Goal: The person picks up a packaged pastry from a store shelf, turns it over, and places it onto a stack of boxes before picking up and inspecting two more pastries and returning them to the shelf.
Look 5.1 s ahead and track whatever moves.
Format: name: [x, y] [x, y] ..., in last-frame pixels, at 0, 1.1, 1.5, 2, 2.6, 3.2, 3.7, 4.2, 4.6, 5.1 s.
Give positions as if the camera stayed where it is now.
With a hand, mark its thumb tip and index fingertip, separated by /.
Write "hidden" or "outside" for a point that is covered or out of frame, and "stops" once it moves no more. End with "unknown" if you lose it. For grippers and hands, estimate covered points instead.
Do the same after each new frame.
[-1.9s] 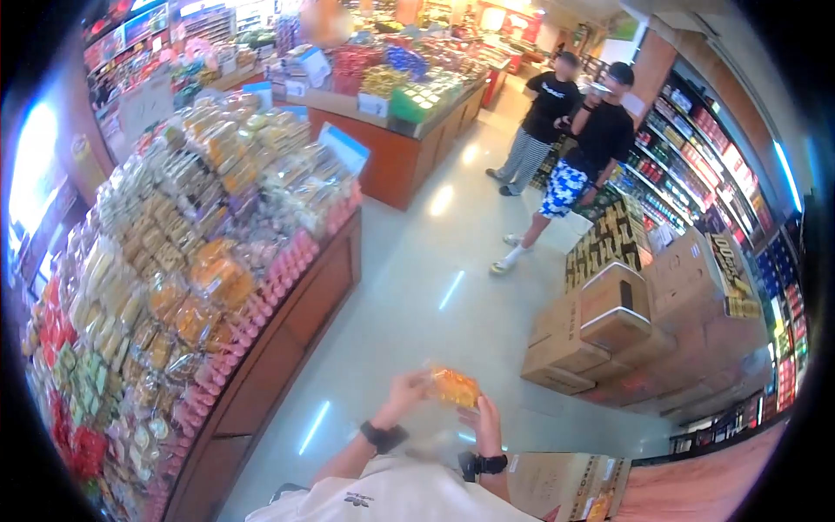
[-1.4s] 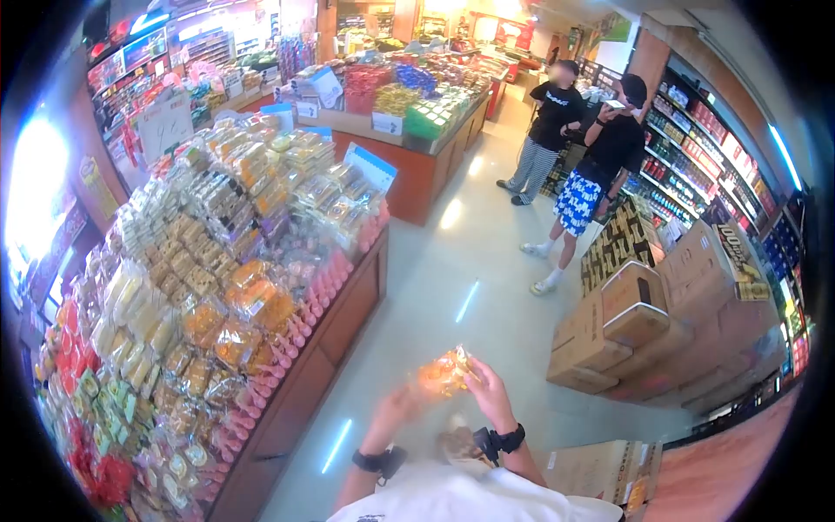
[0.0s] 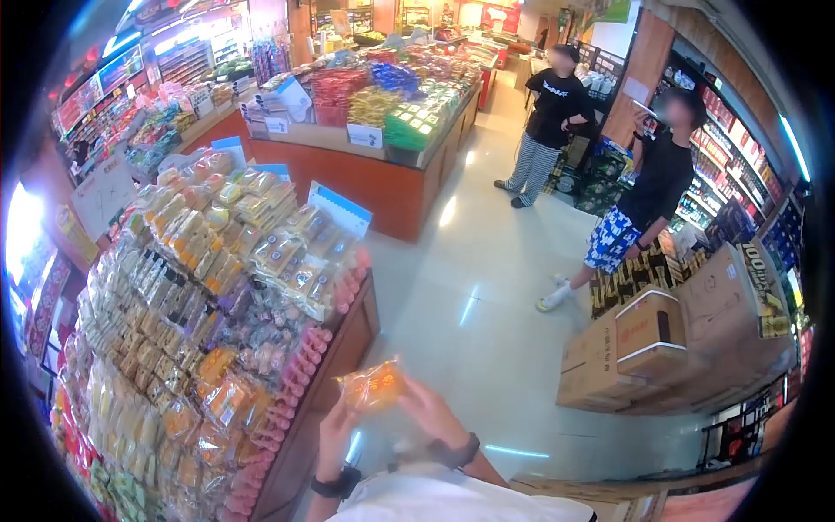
orange pastry in clear wrapper: [372, 388] [351, 397] [331, 387] [207, 370] stops
left hand: [356, 414]/[350, 391] [298, 411]/[305, 393] [275, 409]/[280, 389] [177, 412]/[173, 398] [186, 427]/[175, 404] [283, 492]/[284, 471] outside outside outside outside
right hand: [401, 400]/[405, 375] [347, 429]/[366, 410] [331, 413]/[341, 395] [201, 382]/[199, 366] [274, 423]/[280, 410] [341, 503]/[346, 485] outside outside outside outside

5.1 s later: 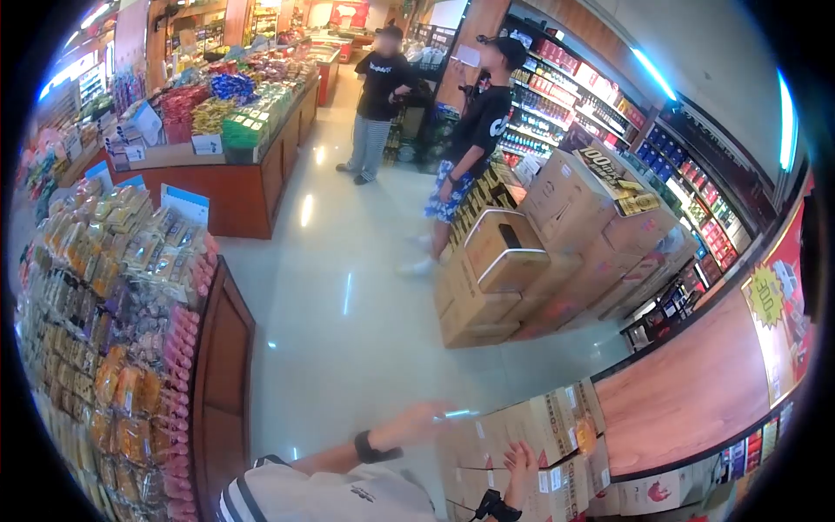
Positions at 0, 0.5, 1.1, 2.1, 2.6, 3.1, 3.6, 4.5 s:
orange pastry in clear wrapper: [586, 435] [586, 435] [586, 435] [586, 433] [584, 423] [584, 420] [538, 400] [331, 450]
left hand: [452, 426]/[458, 411] [492, 404]/[499, 393] [582, 416]/[586, 409] [589, 433]/[594, 419] [585, 424]/[589, 415] [592, 419]/[591, 411] [550, 405]/[554, 393] [334, 478]/[314, 460]
right hand: [522, 450]/[522, 442] [558, 444]/[559, 440] [601, 446]/[604, 442] [597, 430]/[596, 428] [593, 427]/[591, 423] [591, 424]/[589, 420] [548, 400]/[542, 393] [358, 452]/[349, 444]

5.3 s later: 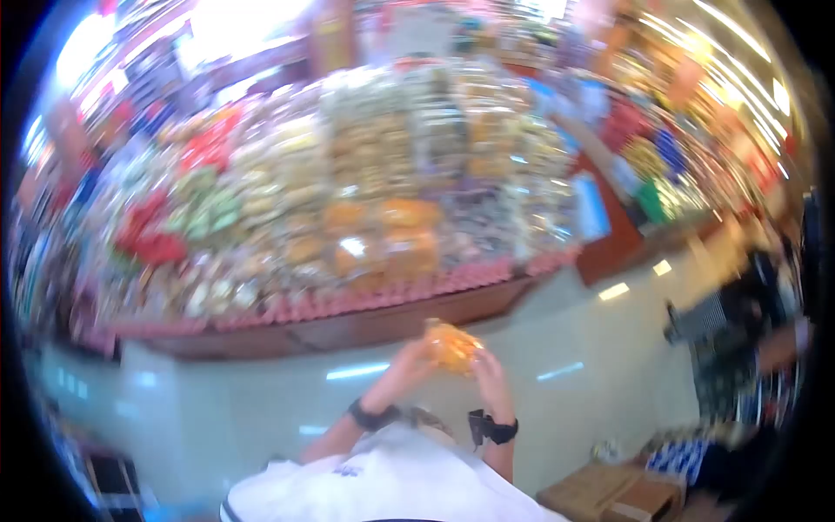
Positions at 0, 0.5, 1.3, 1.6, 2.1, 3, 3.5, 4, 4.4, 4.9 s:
orange pastry in clear wrapper: [410, 214] [410, 214] [410, 214] [410, 214] [410, 214] [409, 216] [410, 209] [430, 222] [464, 260] [528, 388]
orange pastry in clear wrapper: [453, 347] [374, 271] [344, 204] [351, 209] stops
left hand: [436, 365]/[430, 340] [344, 277]/[341, 262] [317, 200]/[317, 194] [330, 204]/[330, 201] [334, 197]/[326, 191] [398, 219]/[390, 207] [388, 216]/[384, 200] [395, 215]/[399, 203] [423, 246]/[434, 238] [501, 373]/[518, 356]
right hand: [472, 361]/[471, 349] [386, 279]/[388, 271] [347, 197]/[349, 196] [359, 194]/[361, 191] [403, 177]/[401, 176] [416, 213]/[417, 208] [407, 200]/[411, 192] [429, 224]/[441, 211] [465, 274]/[482, 261] [530, 432]/[549, 426]

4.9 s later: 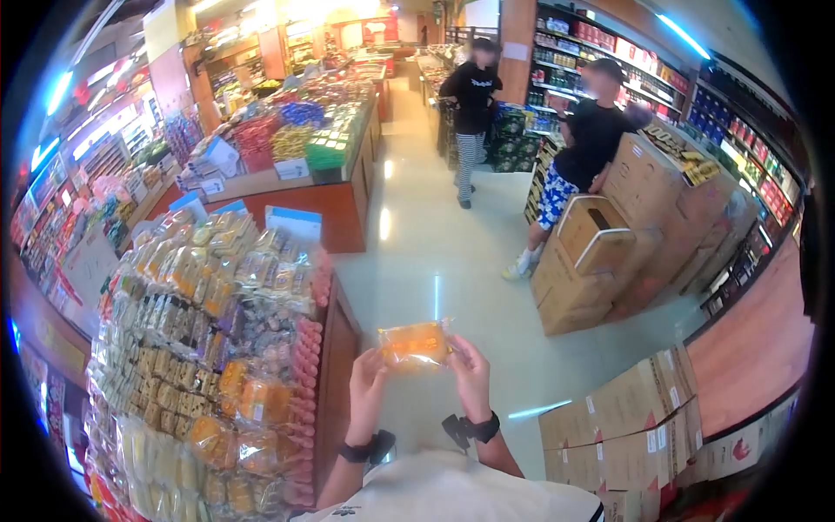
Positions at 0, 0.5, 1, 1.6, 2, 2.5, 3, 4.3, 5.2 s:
orange pastry in clear wrapper: [415, 346] [522, 353] [565, 350] [591, 369] [645, 375] [668, 370] [671, 363] hidden hidden
left hand: [386, 371]/[377, 351] [498, 371]/[499, 355] [541, 356]/[544, 338] [573, 358]/[580, 350] [639, 367]/[642, 360] [665, 369]/[669, 358] [652, 354]/[656, 338] [349, 439]/[336, 429] [265, 409]/[254, 406]
right hand: [452, 356]/[453, 336] [551, 364]/[554, 349] [576, 370]/[593, 358] [595, 388]/[612, 381] [654, 390]/[661, 387] [670, 379]/[678, 378] [668, 374]/[678, 365] [380, 394]/[374, 391] [299, 342]/[294, 344]

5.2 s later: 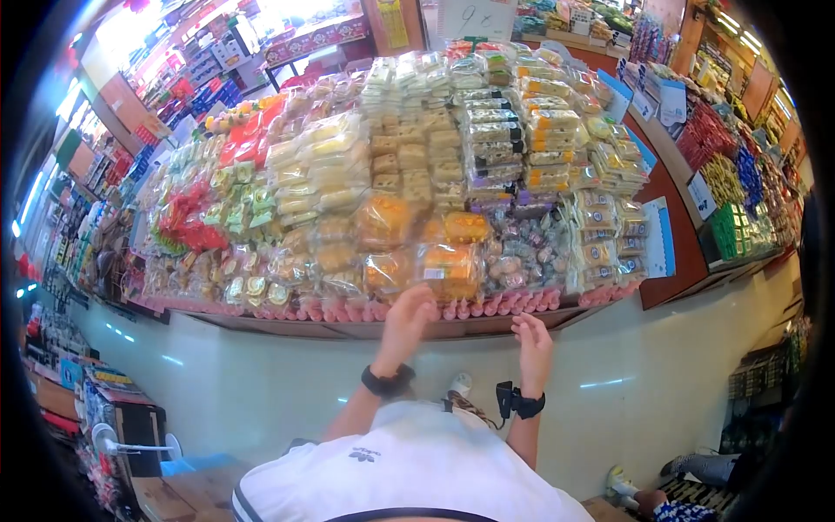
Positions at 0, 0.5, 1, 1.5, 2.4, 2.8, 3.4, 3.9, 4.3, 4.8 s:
orange pastry in clear wrapper: [384, 221] [384, 221] [385, 218] [406, 223] [515, 497] outside outside outside outside outside
left hand: [428, 306]/[429, 288] [372, 245]/[372, 231] [355, 206]/[350, 195] [374, 220]/[376, 207] [485, 500]/[510, 493] outside outside outside outside outside
right hand: [524, 324]/[521, 316] [457, 277]/[460, 268] [390, 224]/[400, 218] [403, 241]/[416, 232] outside outside outside outside outside outside

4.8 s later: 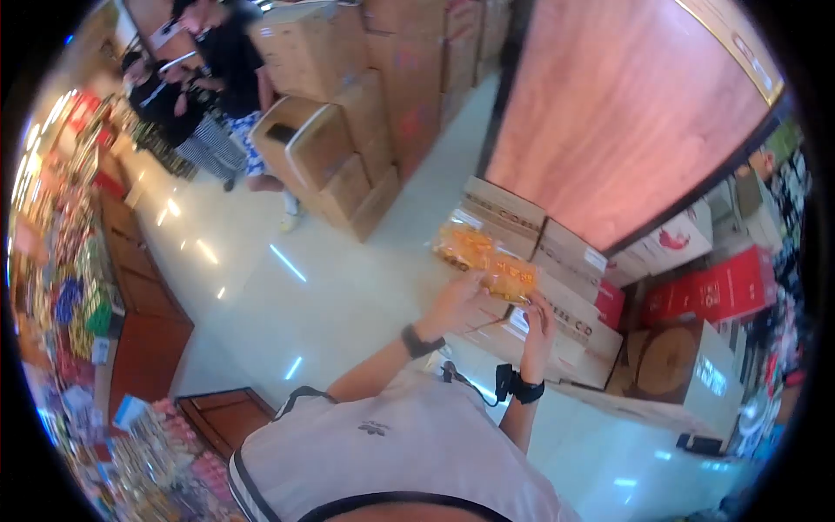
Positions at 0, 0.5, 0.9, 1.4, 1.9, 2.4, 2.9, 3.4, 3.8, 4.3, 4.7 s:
left hand: [485, 293]/[484, 274] [501, 272]/[503, 258] [481, 283]/[484, 259] [330, 358]/[311, 335] [247, 463]/[220, 453] outside outside outside outside outside outside
right hand: [533, 309]/[533, 297] [536, 291]/[536, 283] [548, 284]/[553, 270] [403, 308]/[400, 286] [278, 411]/[266, 394] [215, 487]/[205, 477] [197, 518]/[191, 516] outside outside outside outside

